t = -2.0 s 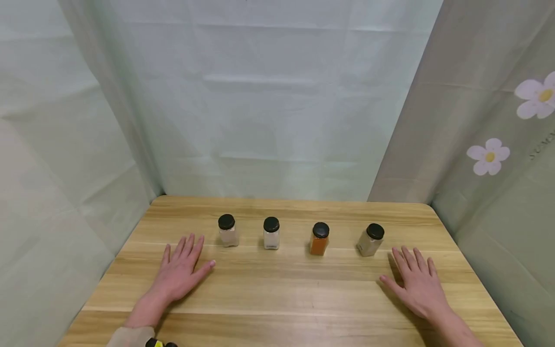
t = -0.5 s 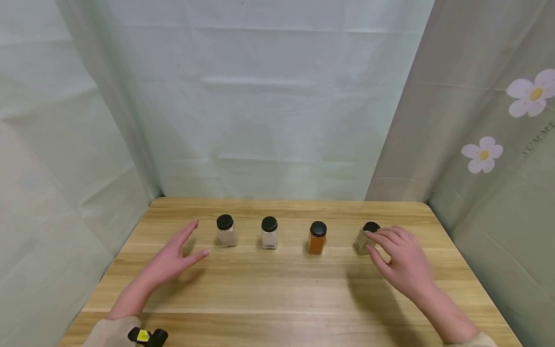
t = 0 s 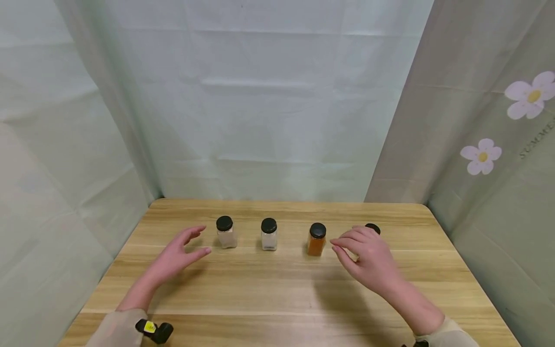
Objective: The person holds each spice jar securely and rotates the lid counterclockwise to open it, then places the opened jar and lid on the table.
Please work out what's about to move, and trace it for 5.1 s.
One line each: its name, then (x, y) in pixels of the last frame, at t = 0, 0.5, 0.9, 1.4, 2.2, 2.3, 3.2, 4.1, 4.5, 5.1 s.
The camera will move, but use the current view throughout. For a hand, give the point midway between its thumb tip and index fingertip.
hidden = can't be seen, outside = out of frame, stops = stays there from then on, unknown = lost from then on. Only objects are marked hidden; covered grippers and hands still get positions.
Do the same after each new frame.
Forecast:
left hand: (196, 238) (207, 235) (210, 232) (215, 232) (214, 232) (214, 232) (215, 235) stops
right hand: (323, 247) (281, 247) (248, 249) (219, 236) (215, 223) (215, 222) (212, 222) stops

